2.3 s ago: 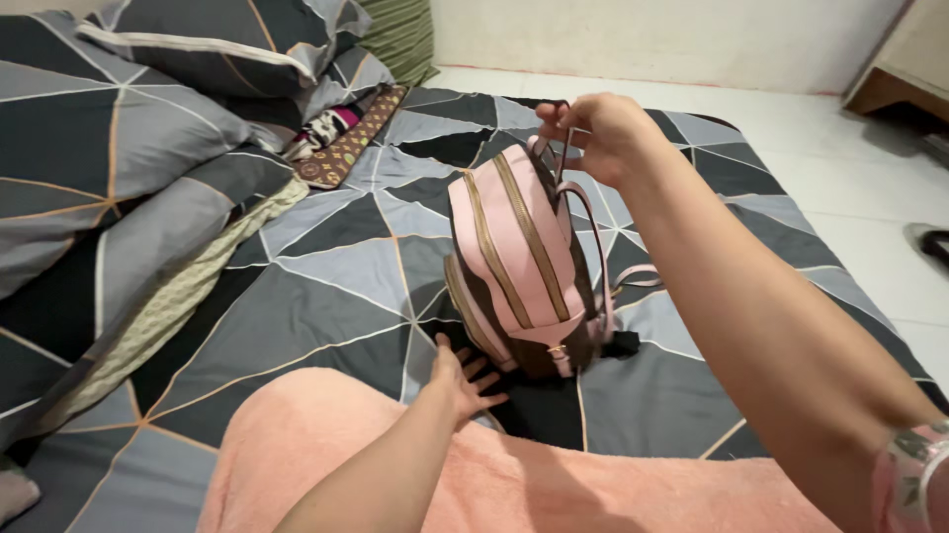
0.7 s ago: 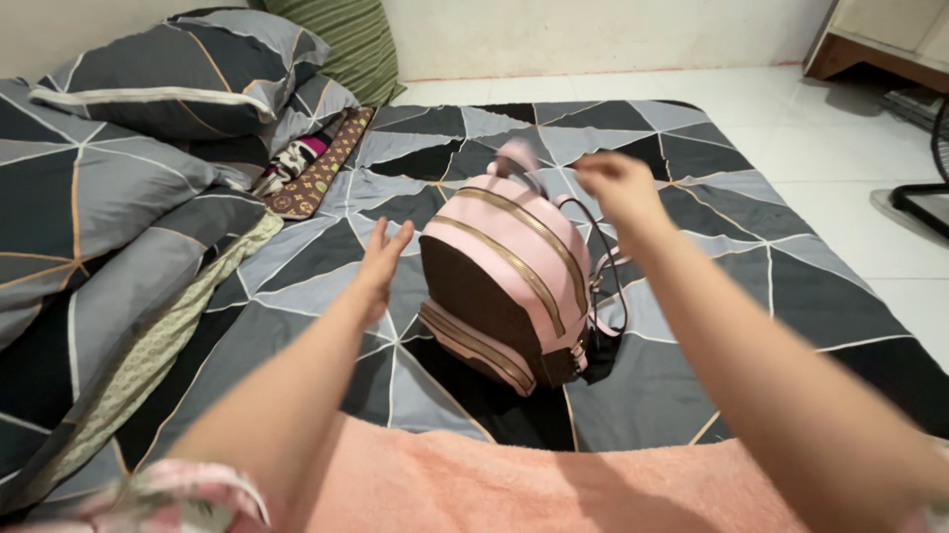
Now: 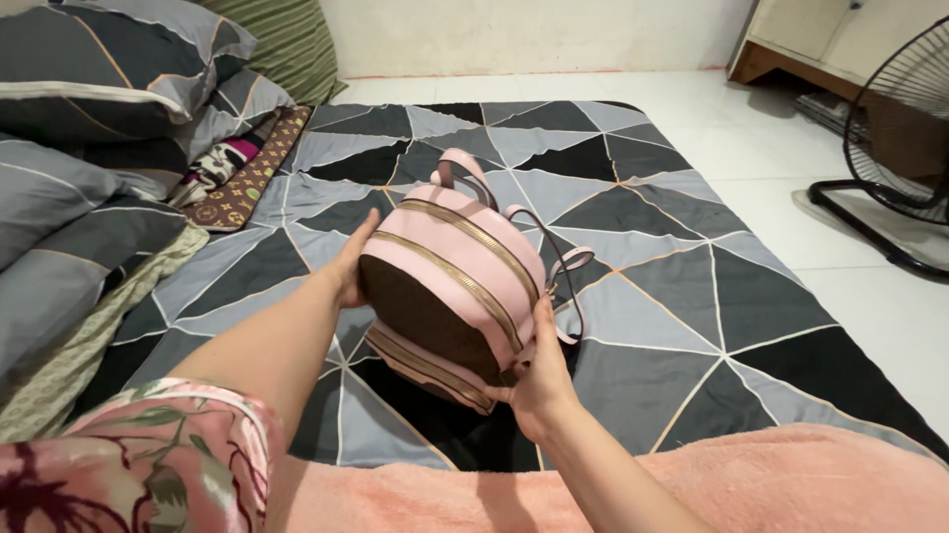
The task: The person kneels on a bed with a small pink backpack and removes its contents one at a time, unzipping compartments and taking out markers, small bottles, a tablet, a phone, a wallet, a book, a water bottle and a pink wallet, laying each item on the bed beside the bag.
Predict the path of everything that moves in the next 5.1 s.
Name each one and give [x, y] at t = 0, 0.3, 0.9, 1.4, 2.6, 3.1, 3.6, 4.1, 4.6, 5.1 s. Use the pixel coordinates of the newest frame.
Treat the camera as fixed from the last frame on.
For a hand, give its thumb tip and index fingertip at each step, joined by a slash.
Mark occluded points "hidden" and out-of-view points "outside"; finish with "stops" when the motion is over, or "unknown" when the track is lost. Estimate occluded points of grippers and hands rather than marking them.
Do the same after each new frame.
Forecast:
pink and brown backpack: [452, 289] [431, 291] [343, 286] [345, 287] [333, 283] [339, 282] [340, 273] [343, 278] [339, 285] [338, 296]
left hand: [376, 208]/[419, 241] [344, 220]/[393, 248] [225, 289]/[268, 300] [361, 310]/[240, 294] [326, 283]/[265, 250] [324, 278]/[264, 245] [323, 275]/[262, 243] [326, 278]/[265, 245] [334, 295]/[267, 254] [291, 285]/[228, 248]
right hand: [548, 301]/[524, 304] [511, 274]/[504, 278] [386, 192]/[393, 216] [412, 198]/[404, 217] [350, 419]/[332, 415] [373, 324]/[378, 324] [439, 270]/[448, 279] [447, 313]/[440, 320] [451, 356]/[445, 362] [417, 401]/[410, 398]

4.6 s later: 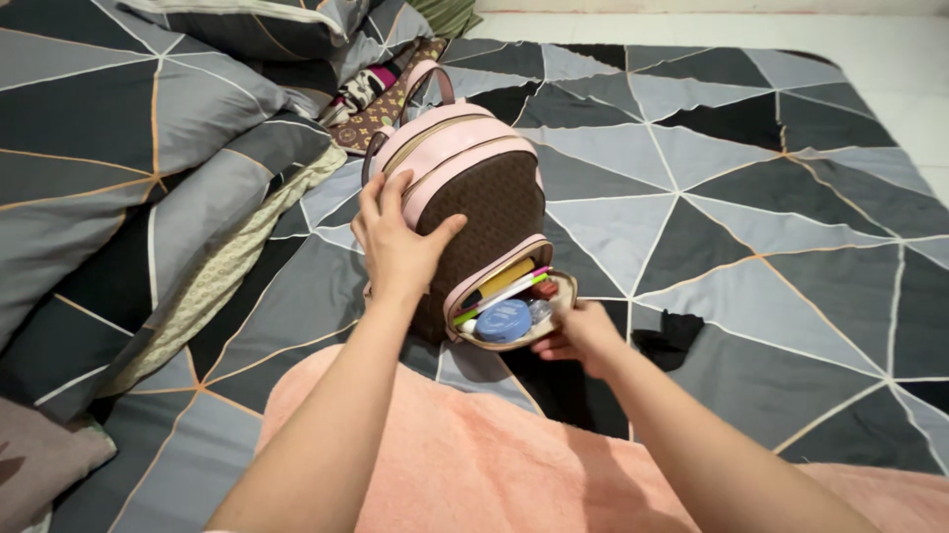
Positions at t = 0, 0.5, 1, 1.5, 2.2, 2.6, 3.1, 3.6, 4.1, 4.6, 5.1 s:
round blue tin: [504, 321] [504, 321] [504, 321] [479, 356] [618, 308] [657, 294] [693, 293] [709, 304] [717, 312] [718, 313] [713, 323]
small black cloth: [669, 338] [669, 338] [669, 338] [669, 338] [669, 338] [673, 330] [653, 405] stops
left hand: [459, 225]/[405, 177] [421, 210]/[370, 168] [433, 224]/[363, 204] [453, 251]/[440, 247] [582, 308]/[576, 294] [629, 296]/[628, 299] [672, 299]/[667, 285] [671, 319]/[678, 300] [694, 333]/[696, 314] [699, 339]/[695, 312] [532, 318]/[536, 301]
right hand: [555, 307]/[547, 313] [519, 343]/[510, 339] [518, 361]/[507, 311] [509, 346]/[501, 322] [629, 307]/[623, 292] [680, 344]/[668, 310] [713, 320]/[688, 337] [725, 312]/[711, 317] [726, 324]/[737, 307] [730, 342]/[741, 305] [588, 323]/[576, 312]

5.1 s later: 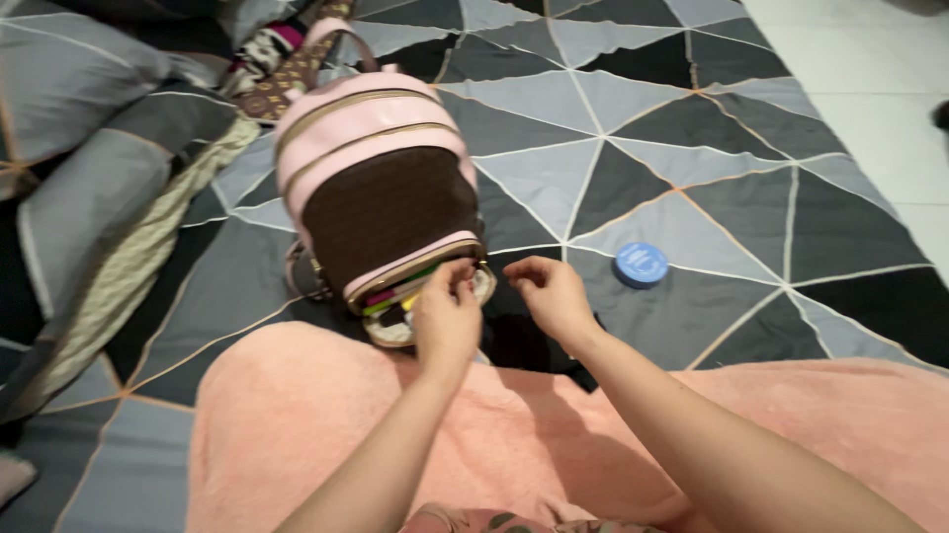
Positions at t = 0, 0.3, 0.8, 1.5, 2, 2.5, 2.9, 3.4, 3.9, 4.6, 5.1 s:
small white bottle: hidden hidden hidden [422, 308] [461, 297] [527, 285] [608, 225] [628, 216] [626, 218] [618, 238] [618, 238]
small blue bottle: [445, 312] [445, 312] [452, 302] [461, 287] [500, 282] [560, 279] [638, 232] [644, 229] stops
left hand: [463, 283]/[466, 265] [410, 307]/[418, 292] [418, 329]/[417, 296] [411, 294]/[408, 273] [448, 261]/[457, 256] [519, 250]/[522, 243] [602, 211]/[605, 197] [622, 211]/[624, 196] [618, 222]/[618, 193] [574, 243]/[569, 228] [394, 296]/[427, 284]
right hand: [520, 282]/[508, 273] [476, 301]/[462, 291] [448, 324]/[449, 316] [460, 270]/[454, 265] [490, 237]/[486, 250] [560, 234]/[554, 238] [658, 202]/[649, 197] [656, 208]/[650, 204] [663, 212]/[656, 197] [638, 199]/[637, 188] [489, 270]/[471, 276]

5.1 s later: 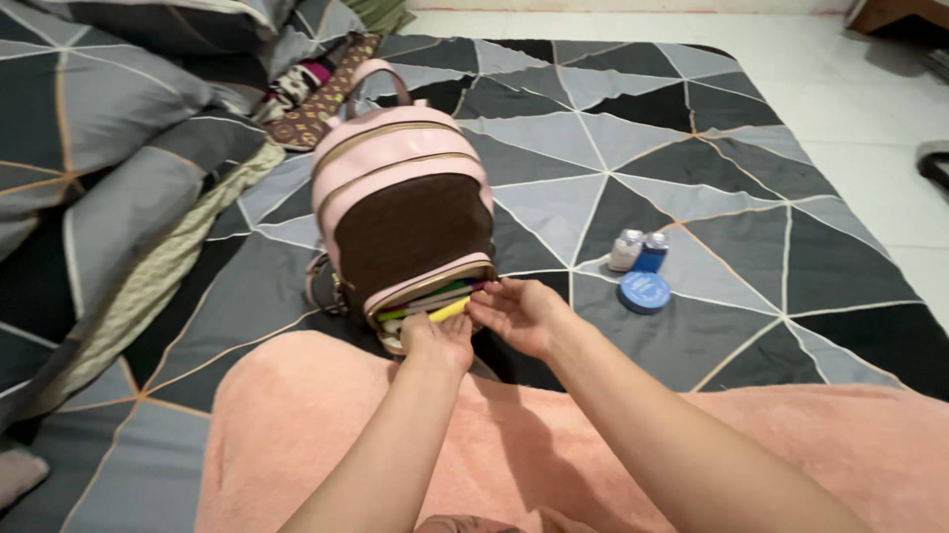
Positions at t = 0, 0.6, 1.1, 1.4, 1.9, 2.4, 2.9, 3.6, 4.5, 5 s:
small white bottle: [624, 252] [624, 252] [624, 252] [624, 252] [624, 252] [624, 252] [624, 252] [624, 252] [632, 233] [628, 239]
bunch of yellow and white markers: [434, 308] [451, 304] [458, 296] [472, 304] [512, 326] [544, 318] [583, 302] [576, 303] [593, 273] [597, 287]
left hand: [413, 304]/[443, 295] [423, 288]/[440, 277] [424, 284]/[439, 262] [456, 294]/[460, 286] [516, 301]/[521, 296] [562, 284]/[567, 300] [589, 295]/[599, 301] [586, 300]/[586, 298] [600, 265]/[582, 261] [623, 240]/[615, 227]
right hand: [505, 281]/[488, 287] [488, 293]/[463, 298] [533, 290]/[520, 285] [541, 285]/[519, 292] [531, 339]/[515, 340] [547, 341]/[527, 345] [595, 320]/[573, 330] [607, 289]/[610, 299] [647, 245]/[641, 226] [667, 242]/[673, 211]

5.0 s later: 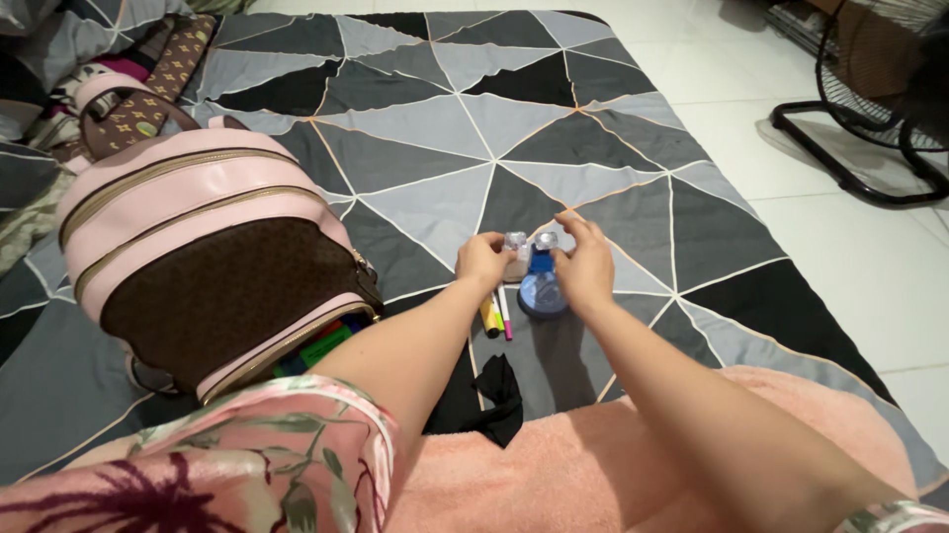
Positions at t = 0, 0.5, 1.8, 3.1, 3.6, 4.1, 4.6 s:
bunch of yellow and white markers: [495, 308] [495, 308] [495, 272] stops
bunch of orange and green highlighters with lip gloss: [323, 348] [323, 348] [323, 348] [323, 348] [333, 376] [325, 359] [423, 327]
left hand: [514, 255]/[505, 240] [517, 247]/[508, 238] [513, 327]/[497, 280] [285, 400]/[275, 367] [278, 407]/[276, 363] [268, 417]/[259, 375] [383, 355]/[394, 337]
right hand: [555, 257]/[557, 222] [554, 257]/[552, 251] [540, 315]/[549, 279] [330, 394]/[322, 360] [326, 411]/[326, 376] [324, 392]/[316, 364] [396, 350]/[379, 354]

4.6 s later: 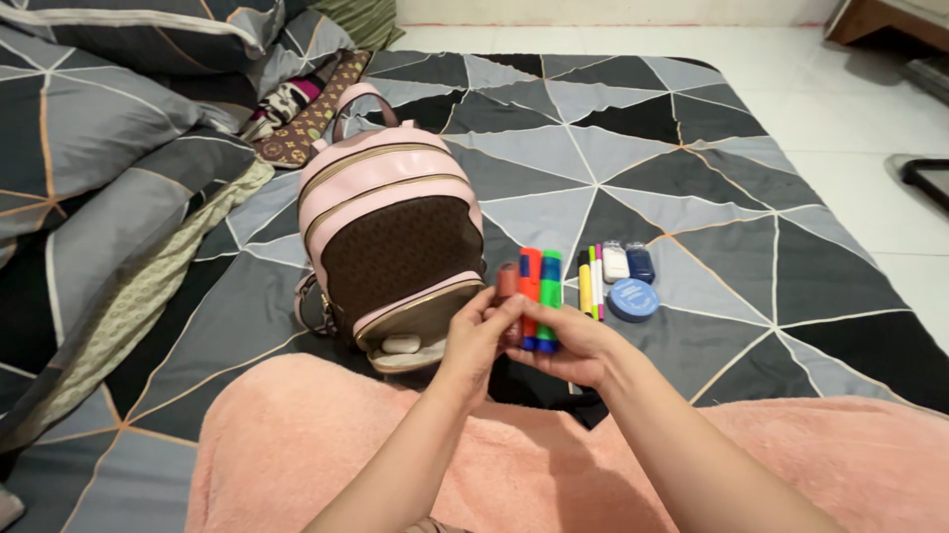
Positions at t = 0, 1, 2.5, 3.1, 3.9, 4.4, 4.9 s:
bunch of orange and green highlighters with lip gloss: [534, 298] [573, 297] [574, 277] [572, 275] [575, 270] [559, 287] [559, 287]
left hand: [517, 298]/[522, 290] [563, 293]/[567, 296] [565, 272]/[560, 262] [564, 288]/[564, 267] [570, 306]/[573, 279] [473, 302]/[476, 282] [378, 351]/[398, 307]
right hand: [525, 298]/[507, 304] [573, 280]/[570, 308] [590, 316]/[582, 287] [593, 310]/[582, 291] [591, 310]/[579, 296] [487, 294]/[483, 287] [454, 358]/[440, 346]

